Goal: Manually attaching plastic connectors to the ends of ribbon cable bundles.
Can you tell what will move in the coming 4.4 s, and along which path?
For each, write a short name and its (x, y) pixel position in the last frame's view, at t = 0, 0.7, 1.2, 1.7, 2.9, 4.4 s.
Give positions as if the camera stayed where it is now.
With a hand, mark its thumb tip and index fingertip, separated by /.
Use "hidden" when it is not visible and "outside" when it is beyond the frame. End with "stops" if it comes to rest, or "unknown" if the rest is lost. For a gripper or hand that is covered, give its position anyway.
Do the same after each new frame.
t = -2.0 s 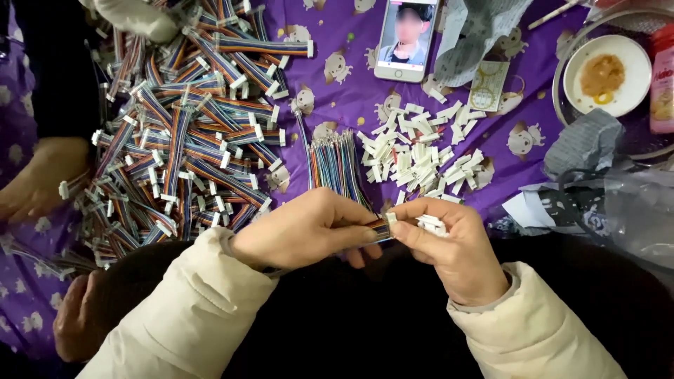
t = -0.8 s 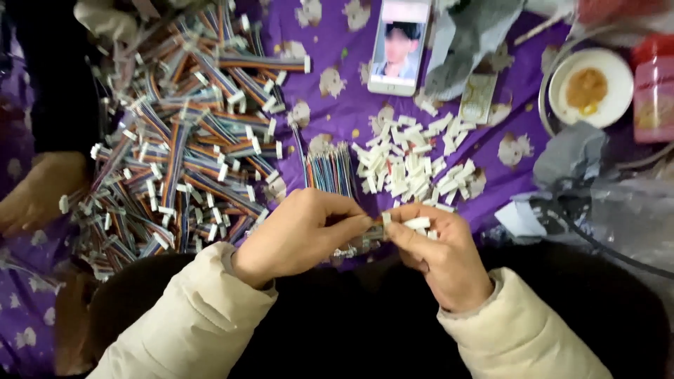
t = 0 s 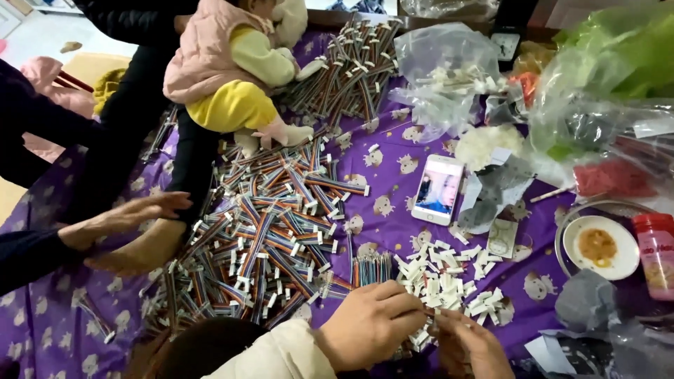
rainbow ribbon cable: (363, 297) (391, 298) (394, 296) (393, 298) (338, 297) (338, 297)
handful of white plastic connectors: (459, 340) (467, 337) (469, 333) (468, 336) (470, 350) (449, 363)
left hand: (414, 328)/(423, 320) (423, 331)/(420, 328) (422, 327)/(422, 321) (426, 325)/(424, 318) (364, 326)/(375, 309) (418, 298)/(430, 312)
right hand: (446, 320)/(435, 313) (453, 333)/(447, 321) (451, 326)/(443, 315) (447, 328)/(443, 320) (461, 307)/(443, 312) (423, 363)/outside

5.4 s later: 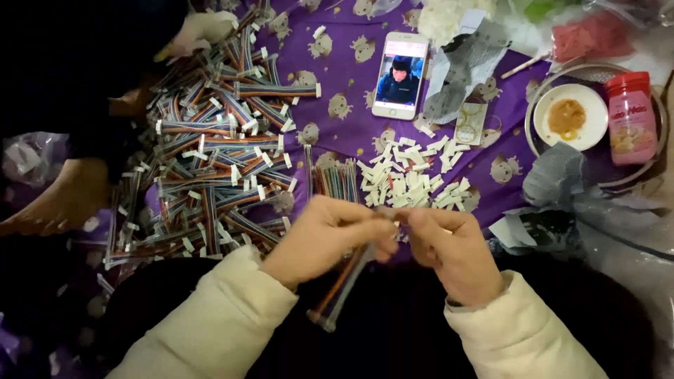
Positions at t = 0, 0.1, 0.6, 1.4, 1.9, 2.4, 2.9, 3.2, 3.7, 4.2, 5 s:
rainbow ribbon cable: (345, 274) (354, 274) (363, 282) (364, 278) (358, 274) (356, 273) (358, 275) (360, 277) (366, 258) (364, 251) (350, 270)
left hand: (392, 228)/(392, 243) (401, 246)/(402, 254) (408, 244)/(407, 250) (397, 242)/(400, 251) (392, 243)/(399, 248) (390, 243)/(394, 248) (388, 241)/(397, 245) (389, 241)/(398, 244) (382, 246)/(384, 255) (374, 238)/(373, 247) (384, 234)/(395, 240)
right hand: (412, 212)/(392, 225) (401, 216)/(391, 230) (402, 215)/(393, 227) (405, 220)/(390, 229) (410, 218)/(393, 227) (402, 227)/(386, 226) (409, 217)/(414, 247) (413, 218)/(411, 238) (405, 219)/(391, 223) (404, 215)/(394, 217) (408, 214)/(410, 238)

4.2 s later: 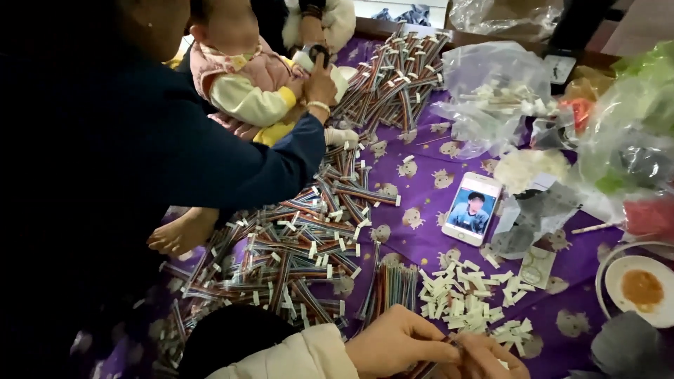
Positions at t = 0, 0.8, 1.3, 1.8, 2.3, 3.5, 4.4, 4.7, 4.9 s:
rainbow ribbon cable: (427, 366) (421, 378) (426, 378) outside (438, 345) (409, 362) (405, 354) (407, 357) (406, 359)
white plastic connector: hidden hidden hidden hidden hidden (456, 359) (447, 344) (450, 348) (454, 350)
handful of white plastic connectors: hidden (509, 374) (511, 372) (509, 374) (507, 366) hidden hidden hidden outside
left hand: (450, 353)/(445, 363) (462, 353)/(470, 363) (465, 354)/(471, 366) (462, 357)/(466, 368) (461, 345)/(463, 343) (443, 366)/(443, 373) (441, 367)/(443, 378) stops
right hand: (470, 344)/(459, 342) (485, 341)/(484, 367) (486, 339)/(489, 370) (480, 346)/(463, 346) (477, 336)/(464, 336) (460, 359)/(439, 340) (461, 356)/(447, 346) (463, 360)/(447, 349) (467, 359)/(450, 348)

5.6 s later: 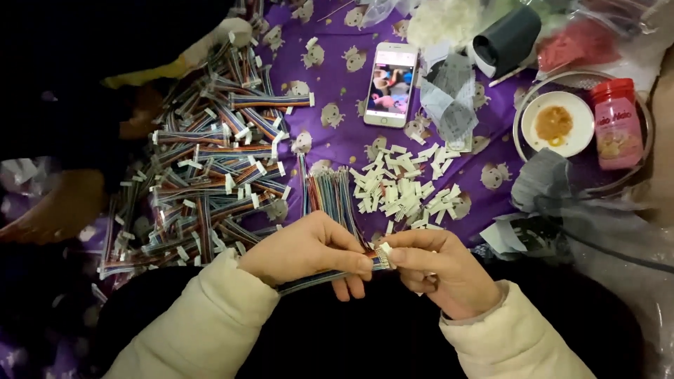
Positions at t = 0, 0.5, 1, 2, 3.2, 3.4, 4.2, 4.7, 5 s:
rainbow ribbon cable: (329, 274) (326, 275) (324, 279) (331, 272) (331, 267) (323, 275) (335, 258) (343, 251) (327, 249)
white plastic connector: (385, 249) (381, 252) (377, 255) (374, 256) (375, 252) (372, 259) (373, 248) (382, 237) (385, 235)
handful of white plastic connectors: (429, 276) (427, 259) (416, 260) (411, 260) (409, 259) (406, 262) (403, 254) (418, 248) (421, 248)
left hand: (366, 268)/(367, 279) (364, 271)/(363, 282) (356, 273)/(361, 281) (359, 273)/(362, 280) (352, 263)/(356, 280) (350, 269)/(357, 279) (355, 254)/(343, 265) (356, 251)/(357, 243) (358, 243)/(350, 251)
right hand: (399, 257)/(385, 247) (393, 259)/(379, 250) (382, 264)/(378, 247) (378, 262)/(375, 253) (374, 256)/(374, 246) (370, 269)/(371, 257) (379, 255)/(375, 247) (389, 244)/(384, 239) (393, 240)/(382, 237)

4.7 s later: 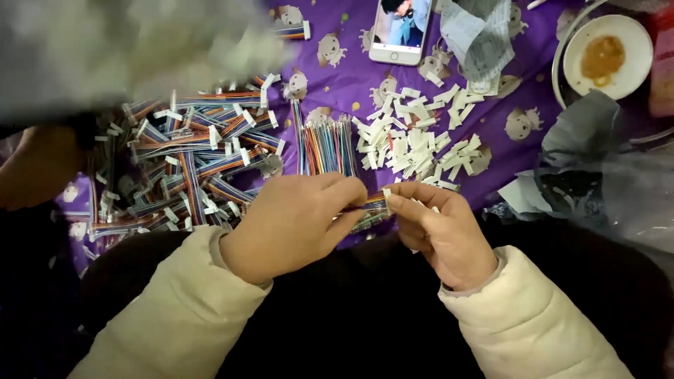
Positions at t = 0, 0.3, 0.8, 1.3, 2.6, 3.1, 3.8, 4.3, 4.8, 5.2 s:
rainbow ribbon cable: (342, 213) (323, 212) (320, 215) (317, 213) (315, 207) (320, 194) (298, 205) hidden hidden hidden
handful of white plastic connectors: (427, 207) (430, 208) (428, 209) (430, 209) (434, 208) hidden hidden (456, 184) (450, 198) (439, 209)
left hand: (356, 213)/(357, 205) (358, 205)/(348, 214) (363, 208)/(357, 210) (366, 215)/(359, 212) (377, 213)/(377, 213) (380, 211)/(387, 202) (365, 219)/(364, 222) (259, 164)/(257, 133) (373, 222)/(374, 215) (385, 199)/(388, 189)
right hand: (394, 203)/(389, 198) (398, 200)/(386, 197) (396, 206)/(385, 199) (399, 204)/(388, 196) (400, 201)/(402, 195) (410, 196)/(397, 191) (389, 203)/(384, 196) (477, 140)/(433, 151) (449, 153)/(423, 163) (401, 166)/(398, 206)

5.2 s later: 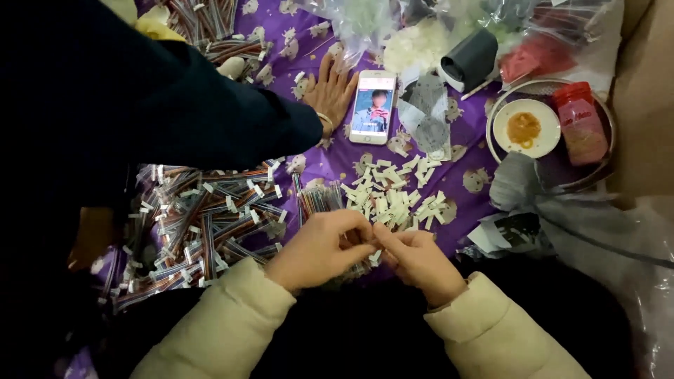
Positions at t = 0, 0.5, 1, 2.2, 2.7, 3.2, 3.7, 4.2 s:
rainbow ribbon cable: (358, 263) (377, 220) (378, 200) (340, 240) (354, 287) (353, 288) (352, 298) (351, 299)
handful of white plastic connectors: (414, 261) (403, 274) hidden hidden (425, 256) (418, 255) (411, 256) (414, 259)
left hand: (368, 252)/(370, 243) (381, 247)/(391, 251) (379, 249)/(396, 241) (331, 195)/(347, 190) (392, 263)/(389, 270) (389, 262)/(389, 271) (379, 267)/(390, 273) (382, 268)/(391, 277)
right hand: (381, 227)/(382, 261) (393, 249)/(397, 273) (383, 266)/(387, 289) (357, 306)/(357, 324) (388, 239)/(381, 245) (384, 248)/(384, 250) (386, 256)/(376, 250) (387, 259)/(382, 257)

